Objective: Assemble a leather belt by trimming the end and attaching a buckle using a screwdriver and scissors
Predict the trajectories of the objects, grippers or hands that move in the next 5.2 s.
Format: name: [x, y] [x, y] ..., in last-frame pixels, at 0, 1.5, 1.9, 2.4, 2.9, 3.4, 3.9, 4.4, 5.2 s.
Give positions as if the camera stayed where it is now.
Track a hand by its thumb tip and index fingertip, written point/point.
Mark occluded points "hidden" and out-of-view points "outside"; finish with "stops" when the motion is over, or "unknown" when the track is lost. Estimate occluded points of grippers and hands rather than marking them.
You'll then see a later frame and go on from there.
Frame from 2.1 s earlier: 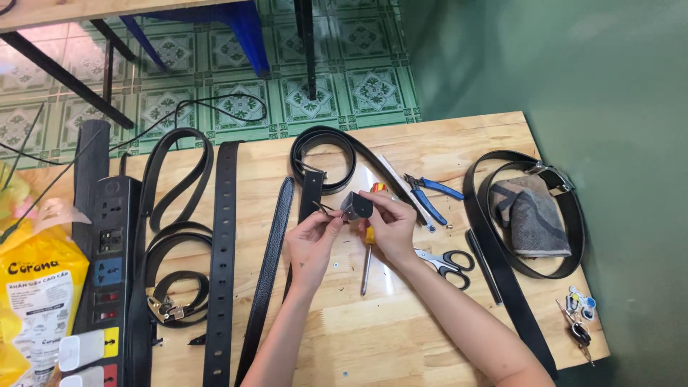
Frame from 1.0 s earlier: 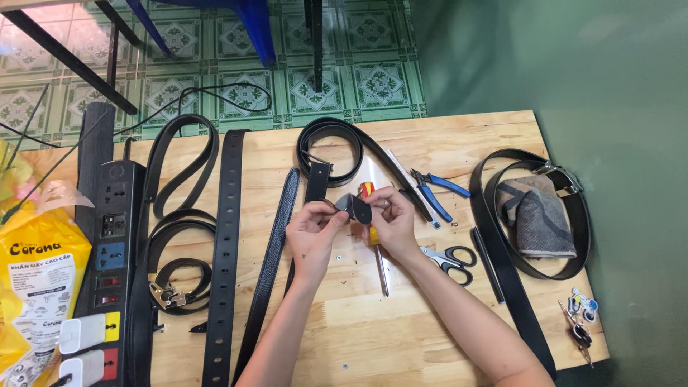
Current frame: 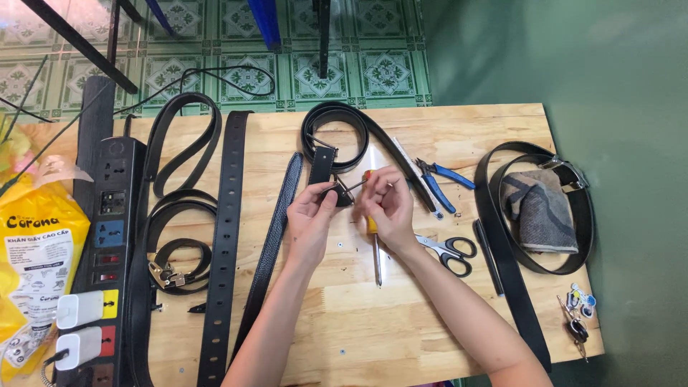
metal buckle with black leather tab: [345, 192] [342, 191] [334, 188] [347, 205] [356, 200] stops
left hand: [332, 192]/[334, 184] [329, 189]/[329, 179] [334, 190]/[323, 180] [350, 207]/[334, 180] [359, 206]/[351, 193] [358, 202]/[353, 194] [356, 198]/[352, 192] [355, 201]/[352, 195] [357, 206]/[353, 195]
right hand: [366, 196]/[379, 191] [365, 186]/[364, 178] [356, 197]/[360, 194] [377, 192]/[362, 186] [360, 192]/[361, 197] [359, 193]/[361, 196] [356, 194]/[358, 196] [359, 194]/[359, 199] [367, 192]/[364, 196]

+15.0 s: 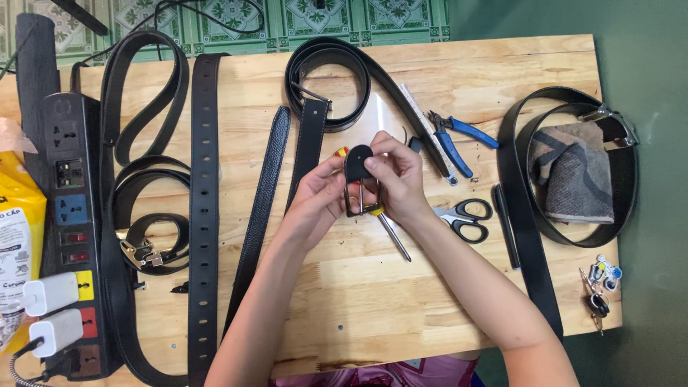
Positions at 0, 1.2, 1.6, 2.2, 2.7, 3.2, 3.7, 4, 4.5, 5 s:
metal buckle with black leather tab: [361, 176] [362, 163] [359, 165] [362, 153] [369, 147] [366, 148] [369, 149] [362, 146] [366, 156] [362, 162]
left hand: [345, 178]/[358, 164] [360, 183]/[352, 158] [357, 185]/[351, 160] [356, 186]/[343, 150] [350, 177]/[330, 143] [355, 177]/[328, 145] [349, 172]/[330, 147] [348, 173]/[329, 150] outside [187, 380]/[184, 368]
right hand: [366, 160]/[365, 161] [379, 152]/[377, 152] [374, 155]/[372, 153] [383, 146]/[380, 139] [394, 142]/[388, 136] [386, 142]/[385, 136] [362, 154]/[384, 140] [361, 155]/[369, 140] [358, 162]/[371, 158] [357, 171]/[367, 167]

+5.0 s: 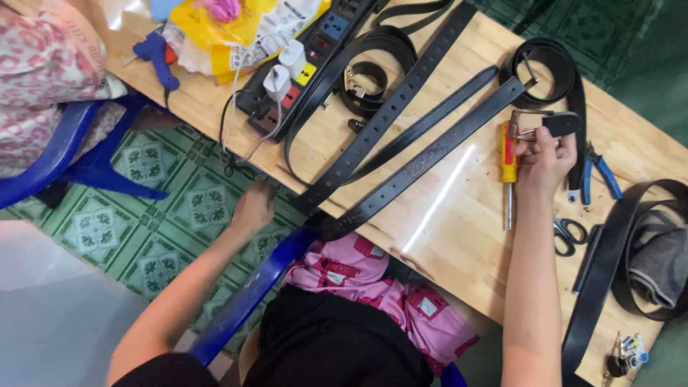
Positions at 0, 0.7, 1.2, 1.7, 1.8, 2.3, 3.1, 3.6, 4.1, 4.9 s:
black embossed leather belt strap: [428, 159] [428, 159] [428, 159] [428, 159] [428, 159] [428, 159] [428, 159] [428, 159] [428, 159] [443, 164]
left hand: [267, 202]/[269, 193] [298, 166]/[293, 144] [277, 211]/[243, 173] [266, 210]/[238, 184] [268, 207]/[241, 185] [300, 195]/[288, 174] [295, 206]/[294, 189] [265, 215]/[265, 201] [379, 243]/[381, 245] [514, 124]/[517, 113]

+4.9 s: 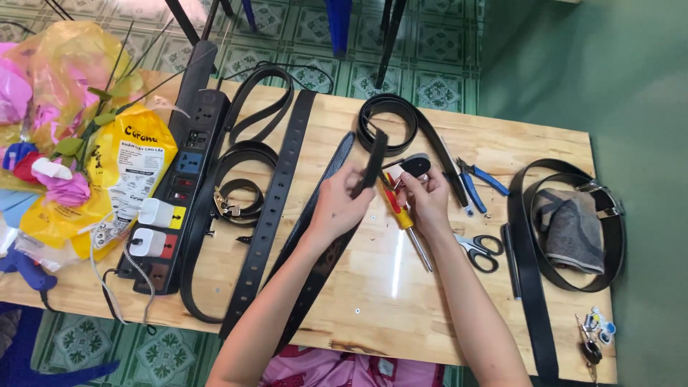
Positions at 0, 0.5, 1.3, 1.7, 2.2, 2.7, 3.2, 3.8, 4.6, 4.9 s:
metal buckle with black leather tab: [407, 169] [423, 165] [423, 172] [423, 173] [420, 169] [395, 164] [401, 169] [416, 165] [411, 168] [409, 166]
black embossed leather belt strap: [337, 245] [352, 240] [351, 239] [350, 245] stops
left hand: [370, 192]/[369, 182] [376, 184]/[383, 156] [391, 173]/[389, 154] [394, 177]/[397, 158] [399, 177]/[413, 160] [388, 176]/[394, 159] [392, 174]/[401, 161] [387, 169]/[394, 158] [395, 172]/[390, 160] [394, 174]/[391, 161]
right hand: [403, 175]/[412, 171] [410, 168]/[422, 157] [408, 171]/[415, 170] [407, 173]/[415, 171] [404, 172]/[414, 167] [403, 175]/[409, 164] [409, 174]/[415, 167] [427, 167]/[429, 165] [435, 167]/[405, 172] [407, 174]/[407, 169]

